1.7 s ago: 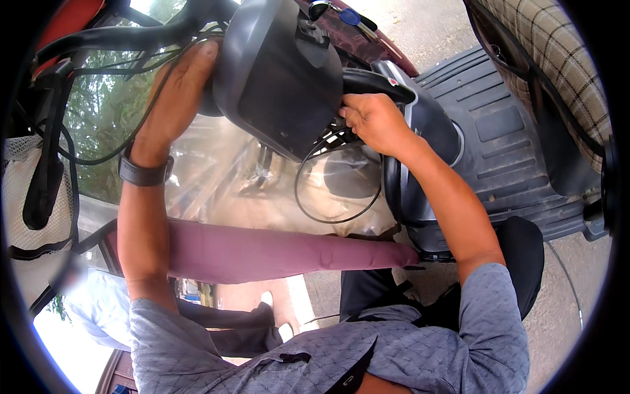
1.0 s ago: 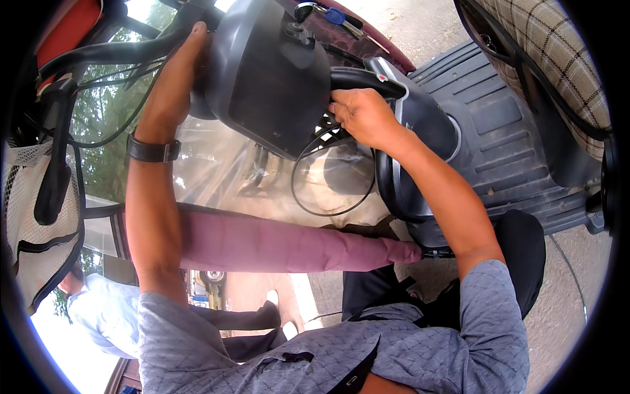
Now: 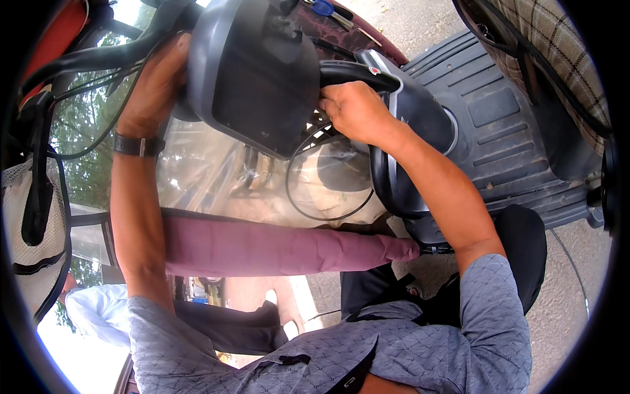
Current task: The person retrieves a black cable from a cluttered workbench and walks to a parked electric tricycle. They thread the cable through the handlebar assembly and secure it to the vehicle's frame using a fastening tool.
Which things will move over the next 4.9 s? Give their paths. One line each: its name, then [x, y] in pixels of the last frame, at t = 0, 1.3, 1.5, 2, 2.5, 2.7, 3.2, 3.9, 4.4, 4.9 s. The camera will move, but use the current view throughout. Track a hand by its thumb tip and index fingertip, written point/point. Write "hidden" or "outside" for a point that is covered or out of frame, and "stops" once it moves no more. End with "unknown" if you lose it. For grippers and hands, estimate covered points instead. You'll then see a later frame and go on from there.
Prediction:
black brake cable: [325, 220] [316, 217] [316, 216] [321, 221] [319, 232] [318, 220] [315, 219] [316, 224] [315, 223] [320, 221]
left hand: [183, 38]/[203, 40] [185, 25]/[210, 28] [185, 24]/[209, 26] [187, 24]/[210, 28] [189, 24]/[213, 27] [189, 22]/[211, 27] [190, 24]/[202, 25] [190, 23]/[210, 32] [190, 24]/[212, 31] [187, 23]/[200, 28]
right hand: [325, 102]/[327, 104] [321, 113]/[316, 107] [325, 110]/[319, 106] [322, 111]/[324, 119] [322, 113]/[319, 122] [320, 114]/[316, 119] [323, 112]/[312, 112] [323, 111]/[319, 115] [327, 108]/[315, 105] [343, 123]/[344, 128]

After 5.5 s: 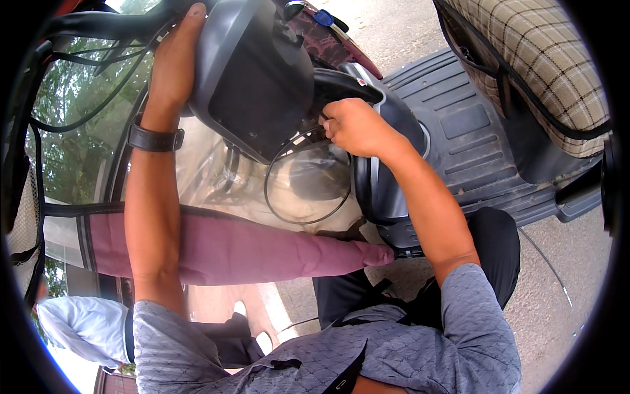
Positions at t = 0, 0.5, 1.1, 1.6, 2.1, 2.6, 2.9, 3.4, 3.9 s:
left hand: [192, 7]/[200, 18] [190, 6]/[200, 21] [187, 12]/[199, 25] [190, 9]/[200, 26] [192, 10]/[207, 27] [183, 18]/[210, 21] [184, 19]/[211, 19] [200, 13]/[213, 17] [207, 14]/[213, 16]
right hand: [328, 124]/[329, 126] [328, 121]/[320, 124] [319, 123]/[319, 123] [312, 116]/[306, 121] [315, 114]/[306, 111] [319, 108]/[315, 110] [320, 109]/[316, 115] [328, 107]/[323, 102] [314, 116]/[309, 119]

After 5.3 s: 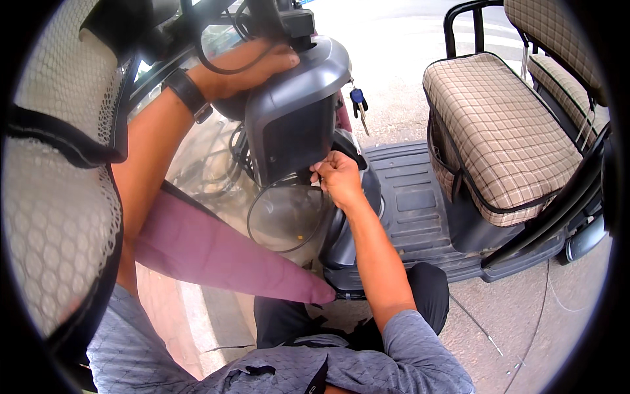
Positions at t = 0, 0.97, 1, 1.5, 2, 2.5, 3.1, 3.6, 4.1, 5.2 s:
left hand: [295, 61]/[295, 58] [299, 50]/[299, 57] [301, 47]/[300, 57] [293, 50]/[294, 59] [299, 56]/[296, 67] [289, 55]/[293, 61] [297, 50]/[293, 64] [295, 52]/[291, 66] [284, 52]/[280, 60] [288, 54]/[275, 60]
right hand: [316, 163]/[317, 165] [312, 163]/[312, 164] [313, 163]/[312, 164] [312, 162]/[312, 162] [311, 163]/[310, 160] [310, 163]/[307, 159] [313, 161]/[310, 157] [313, 171]/[312, 170] [314, 174]/[315, 179] [309, 173]/[309, 182]

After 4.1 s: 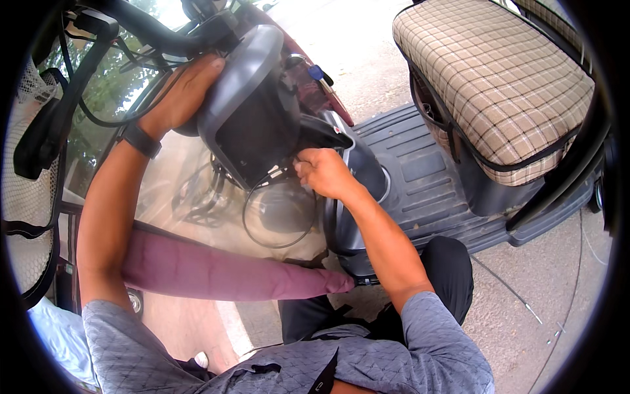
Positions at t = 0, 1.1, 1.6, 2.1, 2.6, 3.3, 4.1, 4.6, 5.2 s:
left hand: [217, 60]/[224, 67] [219, 62]/[218, 68] [221, 64]/[225, 78] [227, 51]/[230, 78] [219, 62]/[225, 79] [205, 58]/[221, 72] [211, 59]/[220, 71] [215, 60]/[218, 77] [217, 58]/[224, 77]

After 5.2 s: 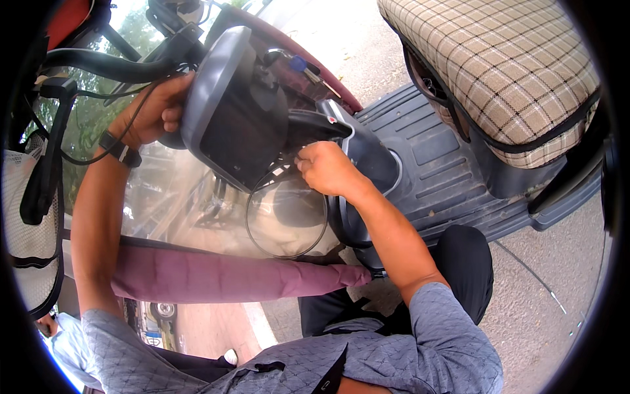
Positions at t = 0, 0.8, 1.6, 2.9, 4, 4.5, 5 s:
black brake cable: [283, 258] [282, 244] [287, 240] [281, 241] [256, 224] [230, 216] [227, 205]
left hand: [191, 72]/[201, 89] [180, 77]/[193, 86] [195, 71]/[200, 80] [157, 79]/[167, 84] [82, 123]/[90, 120] [61, 139]/[62, 136] [45, 148]/[49, 145]
right hand: [301, 164]/[305, 169] [291, 155]/[296, 157] [305, 152]/[305, 151] [313, 170]/[313, 174] [300, 188]/[299, 188] [289, 176]/[289, 178] [311, 162]/[308, 161]

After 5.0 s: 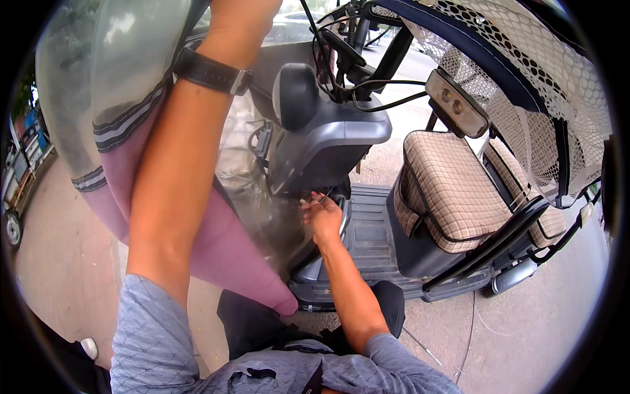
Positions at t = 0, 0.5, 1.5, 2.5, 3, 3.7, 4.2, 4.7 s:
black brake cable: [323, 199] [311, 194] [363, 11] [431, 34] [455, 30] [460, 40] stops
left hand: outside outside outside [426, 41]/[430, 32] [472, 36]/[463, 29] [451, 35]/[418, 35] [445, 38]/[411, 39] [450, 31]/[424, 34]
right hand: [315, 199]/[311, 197] [304, 194]/[308, 190] [481, 58]/outside [492, 38]/[486, 11] [486, 49]/[486, 31] [492, 65]/[489, 45] [502, 54]/[493, 17] [483, 44]/[481, 2]

